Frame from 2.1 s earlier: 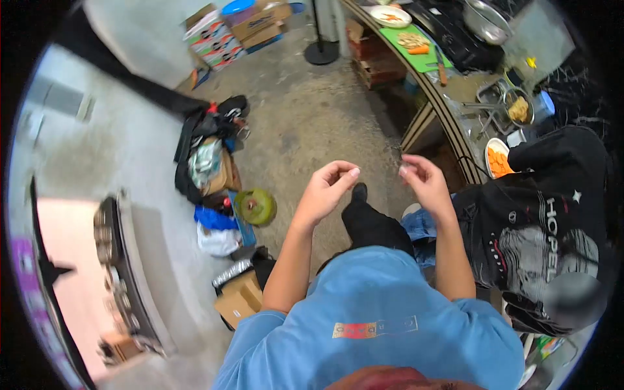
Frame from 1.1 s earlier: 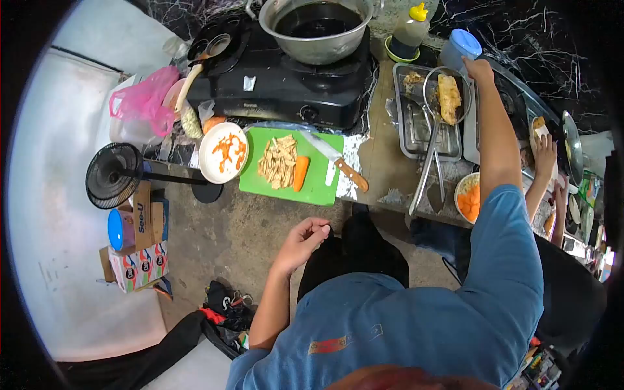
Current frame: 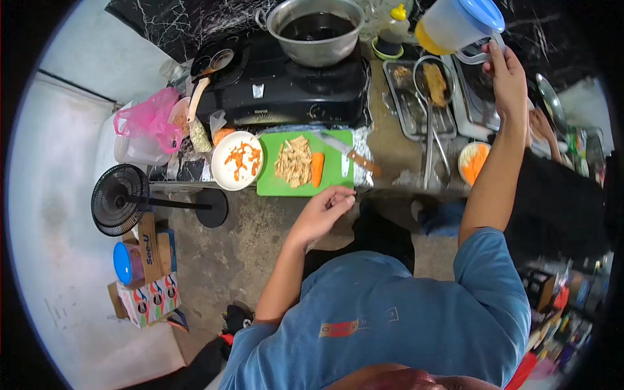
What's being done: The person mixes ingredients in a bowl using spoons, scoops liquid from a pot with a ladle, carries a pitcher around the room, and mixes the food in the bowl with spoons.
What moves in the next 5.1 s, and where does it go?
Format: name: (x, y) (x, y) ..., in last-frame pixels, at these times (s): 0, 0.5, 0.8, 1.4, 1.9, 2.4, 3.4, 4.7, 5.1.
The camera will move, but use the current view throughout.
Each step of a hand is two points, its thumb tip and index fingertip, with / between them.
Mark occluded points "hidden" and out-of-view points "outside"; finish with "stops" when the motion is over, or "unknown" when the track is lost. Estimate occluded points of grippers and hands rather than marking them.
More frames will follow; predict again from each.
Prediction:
clear plastic pitcher with blue lid: (456, 22) (438, 359) outside (511, 379) (575, 321) (600, 268) (606, 207) stops
left hand: (350, 200)/(354, 195) (369, 319)/(372, 314) (427, 365)/(418, 360) (528, 325)/(525, 321) (577, 279)/(574, 277) (593, 246)/(591, 245) (601, 200)/(598, 204) stops
right hand: (491, 44)/(482, 48) (442, 377)/(437, 375) outside outside/(497, 388) (568, 334)/(567, 333) (598, 277)/(597, 277) (607, 211)/(606, 212) (605, 204)/(604, 207) (605, 203)/(605, 206)

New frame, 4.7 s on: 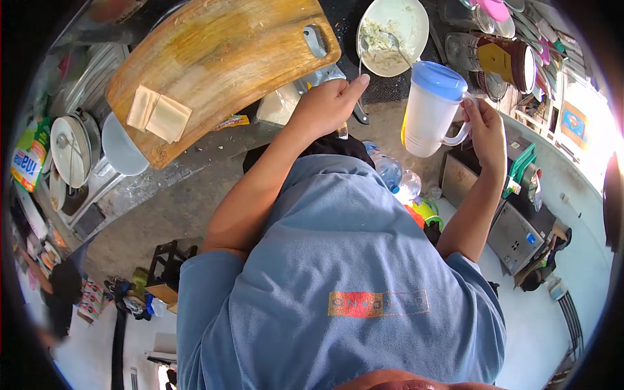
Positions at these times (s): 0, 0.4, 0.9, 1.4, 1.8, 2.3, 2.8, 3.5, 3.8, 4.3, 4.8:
clear plastic pitcher with blue lid: (432, 108) (432, 104) (421, 81) (429, 86) (428, 90) (424, 80) (433, 98) (412, 75) (414, 72) (428, 104) (412, 98)
left hand: (366, 79)/(341, 107) (363, 80)/(342, 111) (356, 77)/(336, 109) (361, 78)/(340, 109) (365, 82)/(343, 111) (361, 82)/(340, 111) (366, 85)/(344, 114) (354, 91)/(335, 120) (354, 90)/(331, 120) (362, 98)/(337, 125) (354, 114)/(334, 136)
right hand: (468, 101)/(464, 112) (469, 96)/(466, 110) (459, 72)/(454, 80) (466, 77)/(465, 92) (464, 80)/(462, 92) (462, 71)/(458, 80) (467, 92)/(464, 103) (448, 58)/(449, 74) (449, 55)/(448, 68) (463, 95)/(460, 105) (449, 84)/(447, 98)

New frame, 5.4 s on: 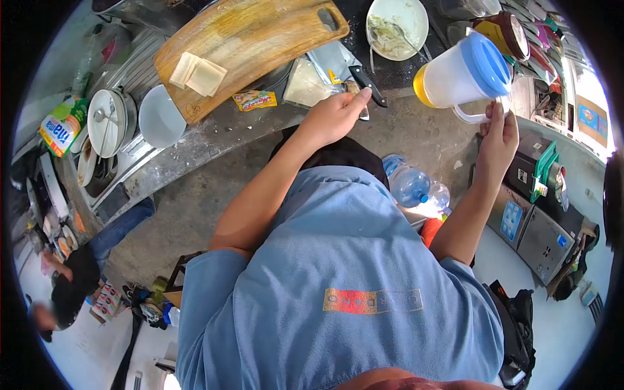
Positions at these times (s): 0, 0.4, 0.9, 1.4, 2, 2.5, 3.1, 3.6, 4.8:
clear plastic pitcher with blue lid: (462, 73) (485, 152) (178, 333) (144, 350) (107, 340) (68, 310) (52, 266) (53, 278) hidden
left hand: (369, 93)/(354, 120) (318, 132)/(330, 160) (177, 328)/(189, 323) (170, 341)/(172, 337) (133, 335)/(131, 331) (100, 317)/(100, 315) (77, 293)/(78, 292) (75, 291)/(78, 292) (155, 305)/(155, 299)
right hand: (497, 104)/(488, 108) (511, 182)/(510, 168) (180, 306)/(177, 302) (134, 333)/(137, 331) (101, 330)/(103, 329) (65, 305)/(67, 303) (54, 260)/(55, 256) (65, 285)/(64, 281) (176, 309)/(179, 307)

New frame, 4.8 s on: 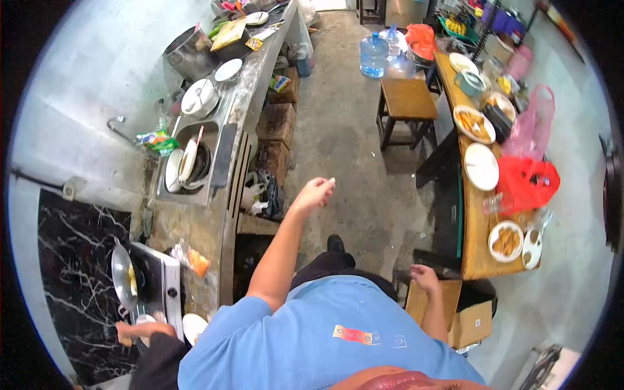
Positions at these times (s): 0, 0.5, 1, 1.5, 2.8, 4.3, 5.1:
metal spoon: hidden (256, 20) (256, 20) (254, 19) (253, 13) (247, 9) (257, 16)
left hand: (334, 180)/(333, 190) (301, 53)/(311, 58) (266, 9)/(270, 16) (256, 21)/(259, 24) (256, 15)/(257, 17) (250, 11)/(251, 13) (259, 18)/(261, 20)
right hand: (411, 270)/(412, 267) (398, 145)/(402, 146) (301, 4)/(302, 3) (270, 12)/(270, 13) (266, 7)/(262, 10) (262, 0)/(263, 2) (261, 7)/(259, 10)

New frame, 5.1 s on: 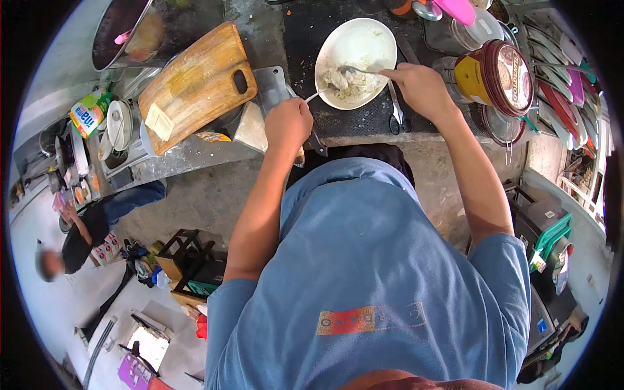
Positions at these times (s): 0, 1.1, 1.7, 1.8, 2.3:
metal spoon: (320, 92) (334, 82) (332, 83) (332, 86) (336, 91)
metal spoon: (360, 71) (369, 80) (381, 71) (373, 72) (365, 79)
left hand: (302, 106)/(303, 110) (326, 96)/(323, 101) (317, 112)/(318, 101) (319, 114)/(322, 100) (320, 120)/(325, 104)
right hand: (398, 81)/(384, 73) (399, 98)/(391, 91) (413, 93)/(402, 86) (407, 97)/(397, 87) (393, 100)/(386, 93)

